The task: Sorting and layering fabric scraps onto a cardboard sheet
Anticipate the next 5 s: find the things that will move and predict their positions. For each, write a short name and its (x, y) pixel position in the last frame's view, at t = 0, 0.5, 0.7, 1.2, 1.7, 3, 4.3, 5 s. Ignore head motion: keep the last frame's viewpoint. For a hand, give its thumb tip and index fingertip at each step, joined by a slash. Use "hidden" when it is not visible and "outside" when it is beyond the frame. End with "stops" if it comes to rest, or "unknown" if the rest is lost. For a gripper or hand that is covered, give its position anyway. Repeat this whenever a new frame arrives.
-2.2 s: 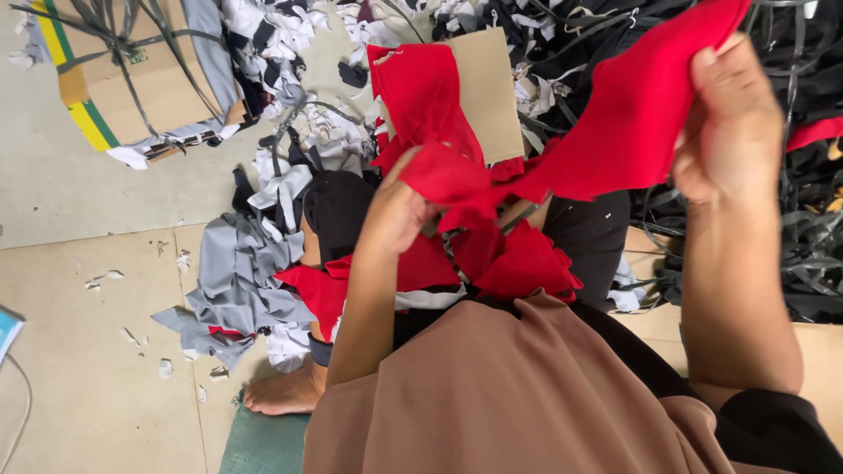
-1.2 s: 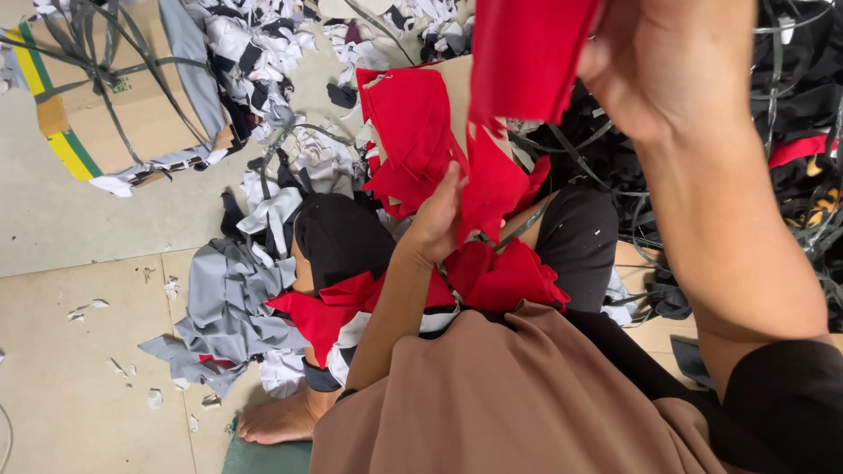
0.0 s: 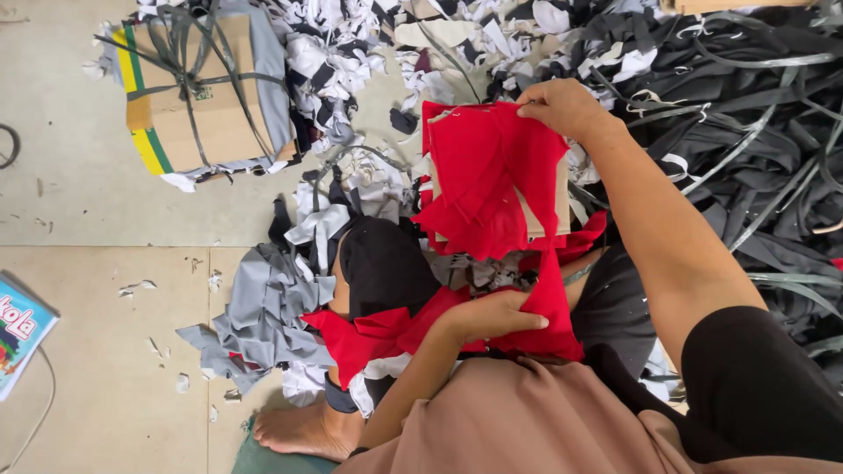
red fabric piece: (537, 184) (543, 174) (543, 170) (547, 151) (528, 149) (549, 164) (549, 164) hidden
red fabric piece: (543, 327) (543, 327) (543, 327) (543, 327) (543, 327) (599, 294) (530, 186) (520, 187)
left hand: (547, 320)/(536, 326) (568, 294)/(582, 292) (552, 273)/(563, 263) (532, 231)/(538, 227) (477, 211)/(473, 182) (560, 282)/(581, 279) (434, 218)/(454, 202) (427, 212)/(433, 194)
right hand: (521, 106)/(515, 111) (525, 103)/(517, 102) (524, 102)/(510, 86) (529, 238)/(509, 210) (524, 181)/(518, 159) (636, 319)/(634, 280) (551, 196)/(561, 155) (494, 174)/(498, 132)

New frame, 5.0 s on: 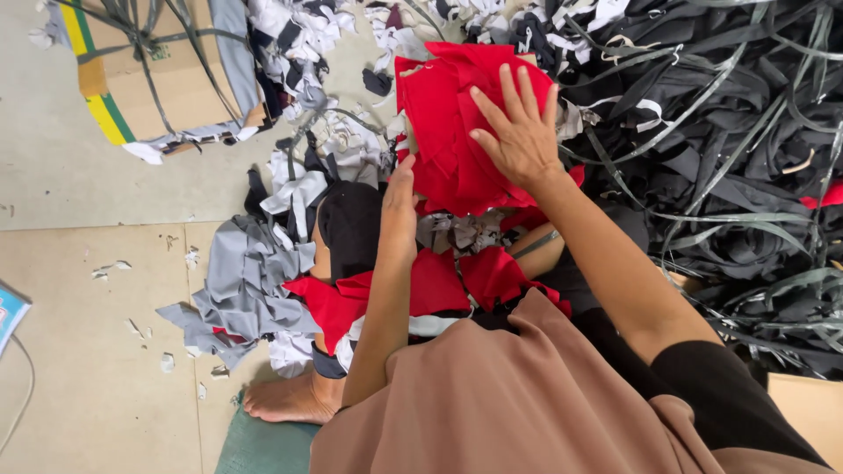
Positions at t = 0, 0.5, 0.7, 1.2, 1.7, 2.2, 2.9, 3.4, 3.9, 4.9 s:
red fabric piece: (498, 145) (492, 141) (497, 144) (497, 132) (499, 142) (502, 142) (503, 144) (502, 146) (500, 155) (506, 171)
left hand: (404, 171)/(411, 156) (423, 165)/(416, 154) (439, 181)/(417, 161) (444, 186)/(418, 161) (445, 187)/(420, 161) (444, 181)/(419, 158) (447, 180)/(422, 156) (446, 186)/(425, 160) (429, 184)/(412, 162) (463, 55)/(450, 27)
right hand: (471, 131)/(474, 88) (478, 81)/(482, 53) (470, 42)/(476, 23) (466, 40)/(468, 52) (431, 113)/(427, 69) (552, 81)/(549, 64) (534, 177)/(547, 172) (542, 183)/(547, 179) (541, 183)/(550, 165) (458, 90)/(455, 55)

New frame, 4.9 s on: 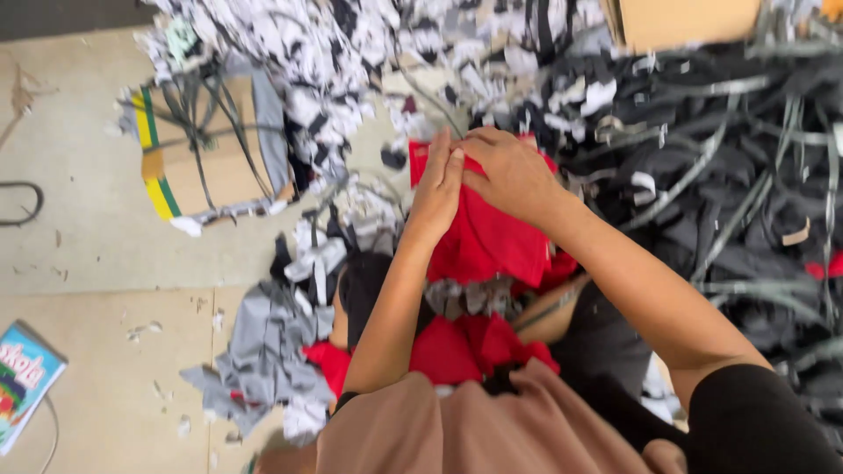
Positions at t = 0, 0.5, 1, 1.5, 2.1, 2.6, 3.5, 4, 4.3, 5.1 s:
bunch of white, grey and black scraps: hidden outside outside (461, 76) (459, 33) (525, 103) (474, 220) (484, 211) stops
left hand: (461, 150)/(450, 125) (438, 91)/(420, 65) (420, 121)/(408, 97) (419, 131)/(404, 105) (412, 126)/(396, 111) (407, 88)/(430, 78) (468, 230)/(441, 197) (491, 237)/(472, 192) (485, 240)/(469, 195) (454, 231)/(462, 211)
right hand: (459, 175)/(455, 147) (467, 63)/(446, 1) (482, 21)/outside (486, 91)/(463, 80) (482, 55)/(458, 26) (572, 136)/(580, 83) (499, 238)/(482, 185) (545, 269)/(545, 251) (539, 230)/(542, 203) (514, 174)/(506, 166)

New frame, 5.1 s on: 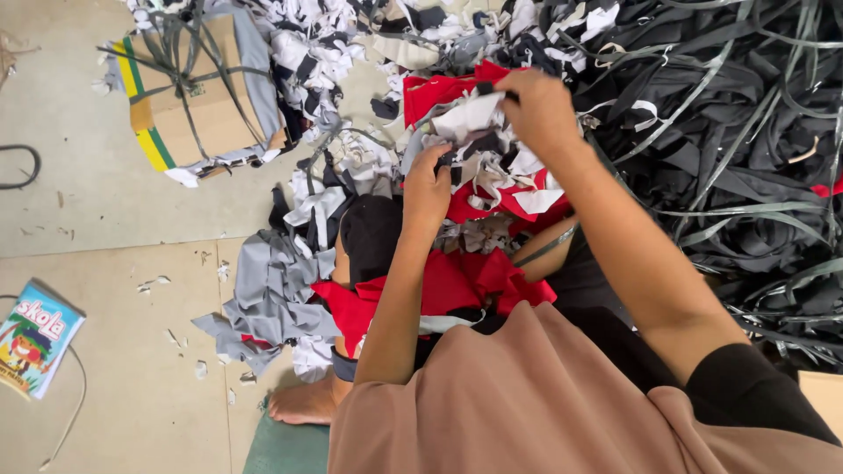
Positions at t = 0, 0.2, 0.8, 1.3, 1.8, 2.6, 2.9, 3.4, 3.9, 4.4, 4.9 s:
bunch of white, grey and black scraps: (474, 142) (473, 142) (449, 142) (472, 141) (478, 137) (467, 137) (464, 133) (466, 136) (472, 138) (470, 141) (463, 134)
black fabric strip: hidden hidden hidden hidden hidden hidden hidden hidden (547, 125) (503, 96) (500, 120)
left hand: (443, 166)/(451, 146) (459, 171)/(463, 144) (479, 193)/(464, 146) (478, 190)/(461, 144) (483, 186)/(465, 138) (475, 158)/(457, 133) (478, 151)/(460, 134) (479, 166)/(454, 133) (476, 161)/(455, 132) (472, 155)/(453, 133) (467, 148)/(456, 127)
right hand: (503, 103)/(495, 94) (504, 92)/(501, 86) (471, 112)/(461, 99) (527, 171)/(525, 150) (551, 182)/(554, 170) (467, 166)/(475, 126) (470, 166)/(472, 127) (561, 127)/(555, 125) (543, 132)/(542, 133) (512, 69)/(518, 79) (513, 108)/(513, 79)

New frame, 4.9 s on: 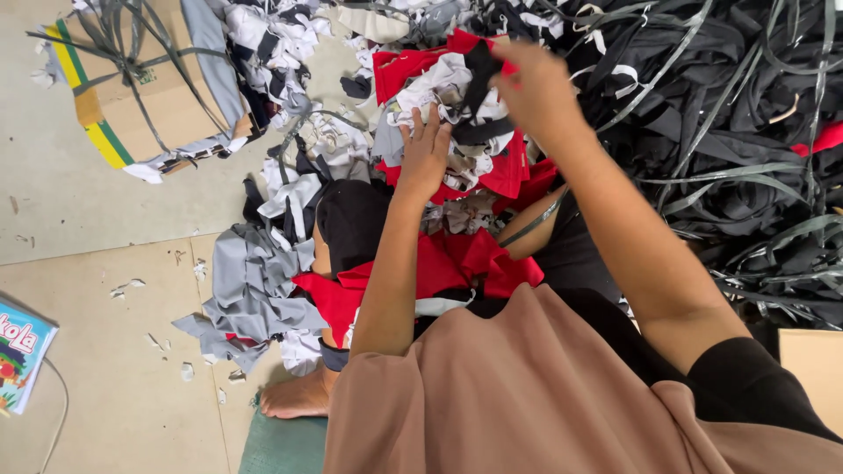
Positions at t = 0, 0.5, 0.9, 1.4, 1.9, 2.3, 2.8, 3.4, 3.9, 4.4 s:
black fabric strip: (481, 95) (487, 106) (479, 133) stops
red fabric piece: (536, 182) (536, 182) (536, 182) (560, 183) (490, 170) (458, 165) (332, 112) (337, 77) (478, 112) (471, 109)
left hand: (447, 126)/(435, 105) (467, 122)/(446, 92) (457, 109)/(438, 86) (444, 115)/(424, 93) (419, 129)/(440, 94) (395, 130)/(399, 81) (322, 130)/(341, 97) (291, 168)/(290, 150) (428, 142)/(409, 117) (431, 155)/(410, 132)
right hand: (493, 81)/(491, 49) (464, 141)/(464, 108) (517, 126)/(507, 111) (558, 172)/(559, 174) (486, 107)/(480, 106) (448, 137)/(451, 125) (385, 14)/(377, 8) outside/(432, 14) (535, 105)/(543, 60) (537, 109)/(536, 78)

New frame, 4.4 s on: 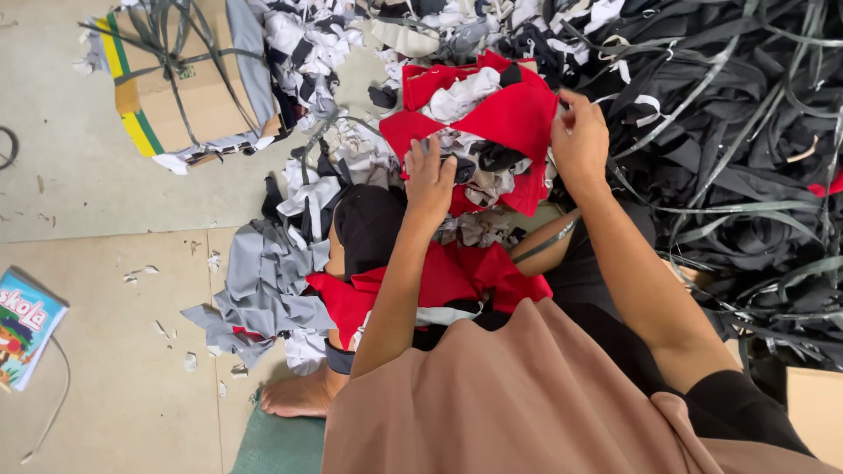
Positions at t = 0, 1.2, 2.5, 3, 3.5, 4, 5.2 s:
red fabric piece: (507, 276) (507, 276) (496, 175) (484, 183) (444, 148) (510, 190) (473, 154)
left hand: (455, 159)/(435, 136) (447, 182)/(427, 154) (445, 177)/(463, 164) (471, 184)/(484, 172) (400, 149)/(411, 152) (418, 168)/(414, 179) (408, 179)/(409, 157)
right hand: (561, 123)/(563, 93) (437, 145)/(425, 121) (511, 154)/(511, 126) (470, 150)/(460, 138) (506, 227)/(500, 212) (612, 199)/(618, 207) (509, 141)/(510, 120)

